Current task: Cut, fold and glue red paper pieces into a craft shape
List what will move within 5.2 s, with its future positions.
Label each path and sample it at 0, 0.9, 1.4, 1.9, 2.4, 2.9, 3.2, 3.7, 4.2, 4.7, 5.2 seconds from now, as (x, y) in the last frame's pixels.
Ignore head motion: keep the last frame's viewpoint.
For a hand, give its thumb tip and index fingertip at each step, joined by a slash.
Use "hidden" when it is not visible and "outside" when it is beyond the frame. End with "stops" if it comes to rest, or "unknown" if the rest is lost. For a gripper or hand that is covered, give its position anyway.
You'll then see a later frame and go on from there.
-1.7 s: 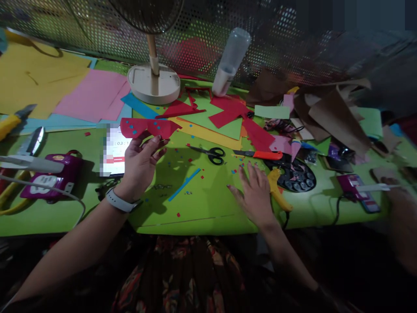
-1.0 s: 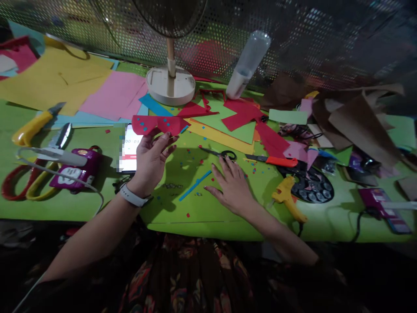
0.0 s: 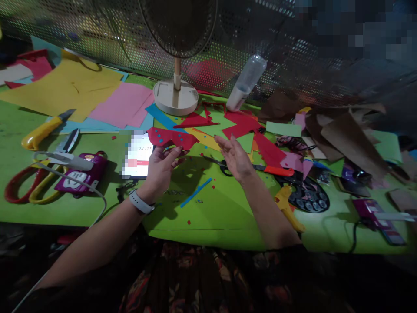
right hand: (231, 139)/(215, 135) (201, 154)/(201, 142) (198, 157)/(200, 144) (204, 150)/(203, 140) (194, 160)/(193, 145) (199, 155)/(199, 143) (200, 154)/(200, 142) (191, 161)/(194, 145) (193, 156)/(194, 143) (192, 157)/(194, 144) (199, 152)/(199, 136)

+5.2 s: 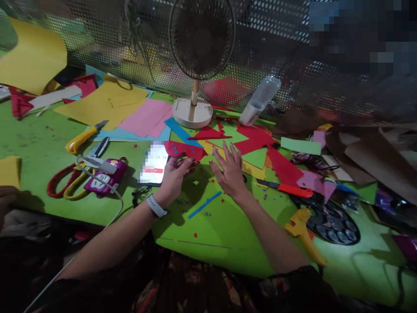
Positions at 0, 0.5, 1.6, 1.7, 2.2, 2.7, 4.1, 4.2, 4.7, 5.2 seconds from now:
red paper cutout with blue dots: (185, 150) (183, 149) (184, 152) (187, 151) (189, 152) (189, 153) (189, 157) (187, 157) (186, 159) (186, 161)
left hand: (193, 159)/(189, 154) (191, 157)/(186, 152) (194, 160)/(189, 154) (196, 161)/(191, 155) (200, 163)/(194, 158) (200, 164)/(194, 158) (202, 166)/(199, 158) (202, 167)/(199, 159) (203, 167)/(200, 163) (203, 169)/(199, 159)
right hand: (211, 163)/(212, 148) (219, 159)/(216, 159) (216, 155)/(217, 157) (215, 157)/(215, 159) (205, 162)/(204, 164) (208, 160)/(207, 162) (208, 161)/(207, 163) (208, 161)/(207, 163) (207, 165)/(205, 162) (206, 165)/(205, 164)

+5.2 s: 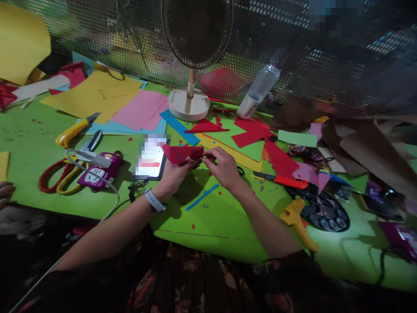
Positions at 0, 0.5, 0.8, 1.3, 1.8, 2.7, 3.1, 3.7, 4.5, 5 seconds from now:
left hand: (199, 162)/(196, 152) (200, 161)/(195, 160) (200, 160)/(196, 150) (200, 161)/(195, 162) (198, 160)/(196, 152) (198, 160)/(197, 154) (198, 161)/(196, 154) (200, 160)/(198, 154) (198, 160)/(197, 156) (199, 160)/(198, 158)

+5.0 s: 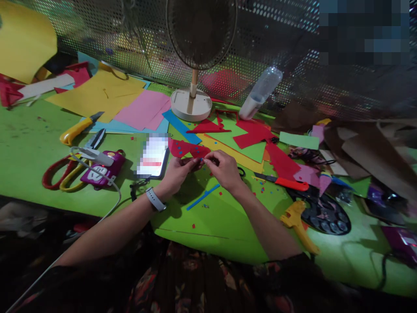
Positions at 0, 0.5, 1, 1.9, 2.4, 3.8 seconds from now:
red paper cutout with blue dots: (189, 150) (191, 151) (191, 152) (192, 152) (192, 153) (203, 158)
left hand: (201, 160)/(200, 158) (201, 161)/(202, 156) (202, 162)/(203, 156) (201, 161)/(203, 156) (203, 163)/(202, 156) (195, 155)/(193, 153)
right hand: (205, 159)/(205, 161) (206, 158)/(206, 160) (206, 158)/(206, 160) (209, 154)/(214, 152) (207, 155)/(208, 160) (214, 159)/(214, 161)

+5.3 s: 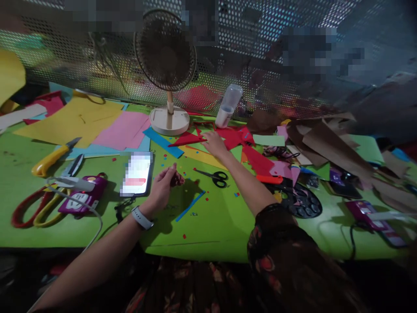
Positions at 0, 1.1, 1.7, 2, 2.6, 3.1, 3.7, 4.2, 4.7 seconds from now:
folded red paper triangle: (188, 138) (190, 170) (193, 171) (193, 171) (190, 170) (189, 170) (183, 168) (194, 183) (193, 180)
left hand: (177, 166)/(179, 178) (185, 174)/(187, 171) (189, 180)/(187, 175) (191, 181)/(189, 175) (187, 177)/(186, 173) (183, 172)/(181, 170) (180, 170)/(178, 171) (191, 181)/(190, 176) (188, 179)/(187, 175)
right hand: (202, 143)/(200, 136) (201, 173)/(203, 169) (198, 182)/(198, 177) (197, 186)/(197, 179) (197, 184)/(198, 182) (196, 186)/(196, 184) (207, 184)/(205, 183) (209, 182)/(195, 175) (211, 184)/(201, 180)

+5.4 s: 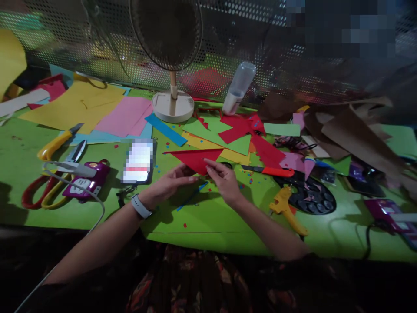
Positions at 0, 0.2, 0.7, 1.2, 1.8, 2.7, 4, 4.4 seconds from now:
folded red paper triangle: (198, 160) (193, 166) (194, 176) (189, 177) (188, 176) (195, 167) (206, 158) (216, 157)
left hand: (196, 178)/(199, 166) (188, 163)/(190, 165) (196, 174)/(198, 173) (189, 166)/(191, 169) (189, 166)/(189, 166) (169, 147)/(179, 153) (191, 172)/(190, 171) (182, 161)/(181, 155)
right hand: (206, 168)/(203, 159) (202, 177)/(196, 168) (203, 173)/(205, 177) (203, 179)/(202, 177) (201, 180)/(204, 182) (204, 172)/(207, 173) (214, 166)/(217, 169) (220, 168)/(218, 166)

